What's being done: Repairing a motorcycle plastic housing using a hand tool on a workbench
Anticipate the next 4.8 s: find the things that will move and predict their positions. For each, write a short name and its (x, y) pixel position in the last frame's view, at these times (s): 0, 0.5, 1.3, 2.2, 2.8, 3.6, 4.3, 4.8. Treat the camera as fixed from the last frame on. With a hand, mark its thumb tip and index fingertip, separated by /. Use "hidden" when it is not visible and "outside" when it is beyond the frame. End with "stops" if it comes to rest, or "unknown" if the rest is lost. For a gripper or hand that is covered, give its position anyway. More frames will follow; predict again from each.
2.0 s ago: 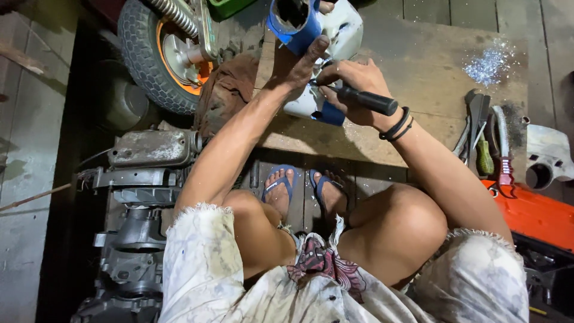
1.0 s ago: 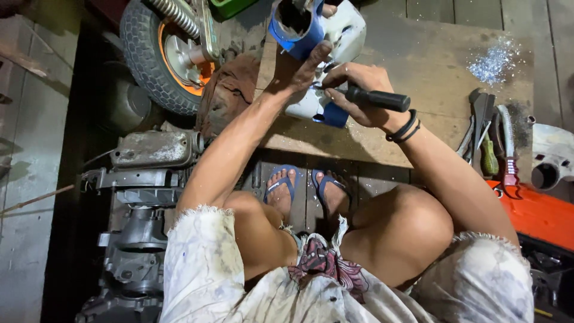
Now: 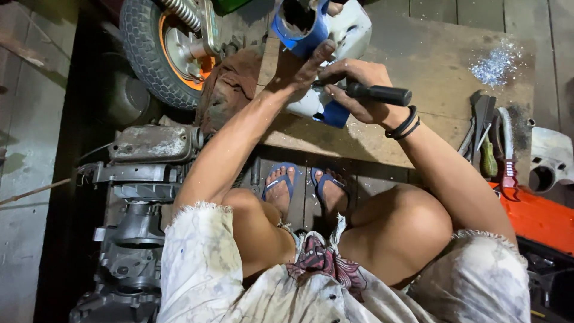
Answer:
white and blue scooter handlebar housing: (320, 57) (318, 62) (321, 61) (322, 60) (320, 61) (317, 59) (350, 62) (373, 58)
black-handled scraping tool: (370, 92) (380, 90) (376, 86) (382, 75) (378, 76) (370, 95) (408, 80) (400, 77)
left hand: (331, 43)/(327, 38) (323, 68)/(326, 47) (320, 61)/(337, 42) (281, 107)/(305, 93) (296, 54)/(327, 43) (325, 55)/(327, 38) (369, 47)/(357, 27) (391, 57)/(382, 23)
right hand: (328, 87)/(323, 77) (332, 88)/(332, 86) (331, 85)/(331, 82) (338, 81)/(336, 74) (333, 83)/(331, 81) (331, 89)/(328, 84) (386, 70)/(382, 65) (384, 62)/(386, 60)

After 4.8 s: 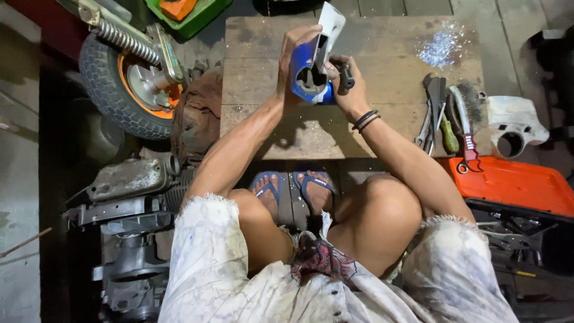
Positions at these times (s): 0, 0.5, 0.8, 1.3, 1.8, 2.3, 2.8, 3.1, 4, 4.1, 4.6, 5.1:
white and blue scooter handlebar housing: (316, 63) (303, 66) (284, 79) (272, 99) (251, 92) (257, 91) (261, 87) (260, 85) (266, 83) stops
black-handled scraping tool: (346, 75) (341, 77) (326, 87) (343, 74) (349, 70) (325, 80) (309, 72) (309, 81) (316, 72) (316, 71) (313, 63) (310, 62)
left hand: (330, 59)/(314, 31) (262, 82)/(265, 46) (286, 127)/(249, 75) (247, 132)/(237, 112) (214, 113)/(216, 108) (225, 108)/(224, 98) (240, 103)/(237, 95) (241, 102)/(227, 95) (247, 98)/(230, 93) stops
right hand: (328, 64)/(331, 61) (327, 68)/(333, 59) (313, 75)/(320, 64) (322, 65)/(321, 67) (331, 59)/(341, 53) (302, 84)/(307, 81) (289, 75)/(300, 79) (286, 82)/(298, 85) (295, 73)/(305, 81) (294, 72)/(306, 81) (292, 69)/(306, 81) (289, 69)/(304, 83)

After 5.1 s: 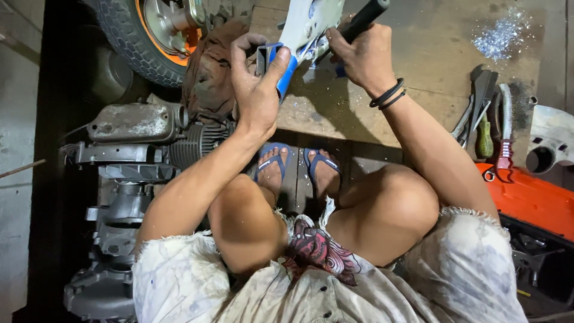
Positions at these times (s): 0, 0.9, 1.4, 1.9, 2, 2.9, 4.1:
black-handled scraping tool: (357, 25) (360, 31) (362, 33) (357, 30) (361, 34) (352, 43) (357, 26)
left hand: (284, 55)/(263, 44) (286, 52)/(266, 41) (282, 50)/(263, 41) (280, 48)/(257, 39) (282, 49)/(259, 39) (271, 42)/(250, 39) (290, 60)/(265, 44)
right hand: (331, 29)/(345, 49) (332, 34)/(341, 51) (334, 31)/(341, 45) (330, 30)/(350, 51) (335, 33)/(345, 50) (325, 41)/(334, 48) (329, 29)/(336, 56)

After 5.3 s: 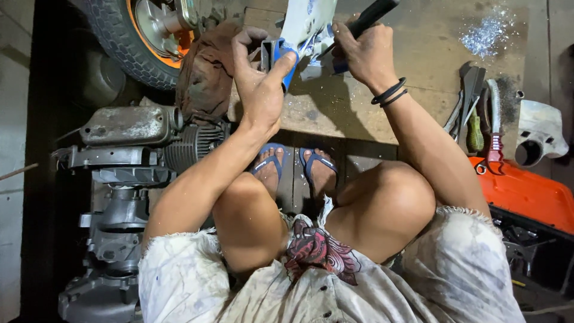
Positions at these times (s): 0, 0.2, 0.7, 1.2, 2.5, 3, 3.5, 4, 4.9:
black-handled scraping tool: (361, 23) (358, 22) (356, 24) (369, 25) (367, 24) (362, 24) (357, 24) (365, 22) (356, 37)
left hand: (291, 57)/(264, 39) (291, 56)/(265, 39) (294, 55)/(267, 39) (295, 57)/(272, 39) (302, 61)/(279, 41) (301, 62)/(277, 42) (300, 62)/(275, 43) (296, 60)/(272, 42) (293, 57)/(266, 40)
right hand: (336, 24)/(341, 45) (334, 22)/(342, 46) (330, 26)/(348, 51) (342, 24)/(348, 44) (346, 21)/(352, 49) (339, 25)/(346, 55) (332, 22)/(339, 53) (338, 23)/(341, 53) (326, 35)/(336, 51)

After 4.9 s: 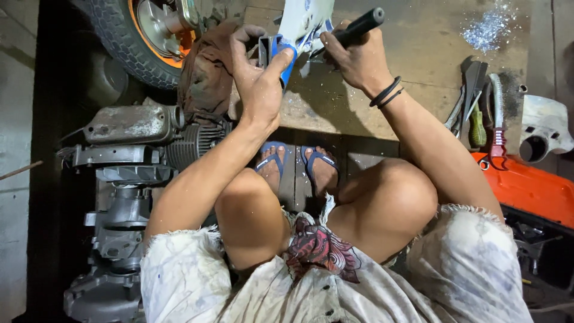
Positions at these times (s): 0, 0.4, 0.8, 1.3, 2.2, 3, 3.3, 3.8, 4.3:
white and blue scooter handlebar housing: (300, 33) (298, 32) (298, 31) (298, 29) (298, 32) (286, 27) (285, 26) (289, 28) (283, 26)
black-handled scraping tool: (352, 31) (345, 44) (347, 43) (353, 36) (411, 32) (360, 62) (354, 65) (349, 60) (363, 53)
left hand: (288, 52)/(261, 36) (283, 49)/(257, 34) (283, 50)/(257, 34) (284, 52)/(260, 37) (278, 52)/(257, 36) (242, 35)/(233, 33) (247, 38)/(236, 34) (252, 39)/(243, 34) (233, 33)/(228, 32)
right hand: (323, 31)/(333, 47) (319, 42)/(330, 51) (322, 38)/(331, 48) (324, 34)/(334, 46) (379, 19)/(381, 20) (334, 55)/(341, 57) (330, 61)/(335, 59) (324, 56)/(328, 59) (335, 46)/(342, 38)

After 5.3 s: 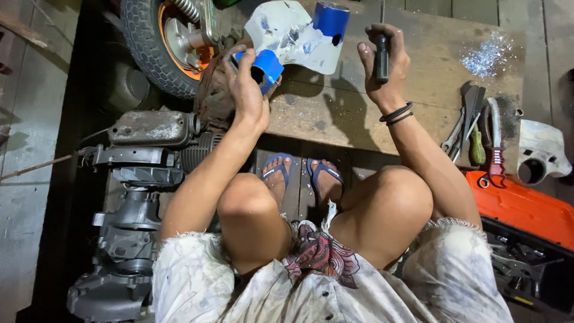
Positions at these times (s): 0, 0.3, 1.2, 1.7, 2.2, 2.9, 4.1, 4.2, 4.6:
white and blue scooter handlebar housing: (291, 43) (299, 44) (366, 55) (373, 57) (335, 55) (324, 57) (309, 56) stops
black-handled scraping tool: (381, 50) (381, 52) (429, 55) (412, 63) (432, 45) (433, 44) (407, 42) (415, 42) (412, 34)
left hand: (251, 54)/(246, 51) (272, 58)/(257, 42) (360, 118)/(369, 107) (349, 124)/(351, 127) (315, 77)/(313, 64) (268, 62)/(264, 50) (245, 64)/(245, 62) stops
right hand: (360, 43)/(373, 30) (359, 49)/(375, 32) (423, 34)/(399, 31) (396, 53)/(407, 50) (420, 32)/(426, 23) (430, 30)/(420, 18) (411, 32)/(401, 22) (426, 31)/(413, 21) (396, 26)/(413, 15)

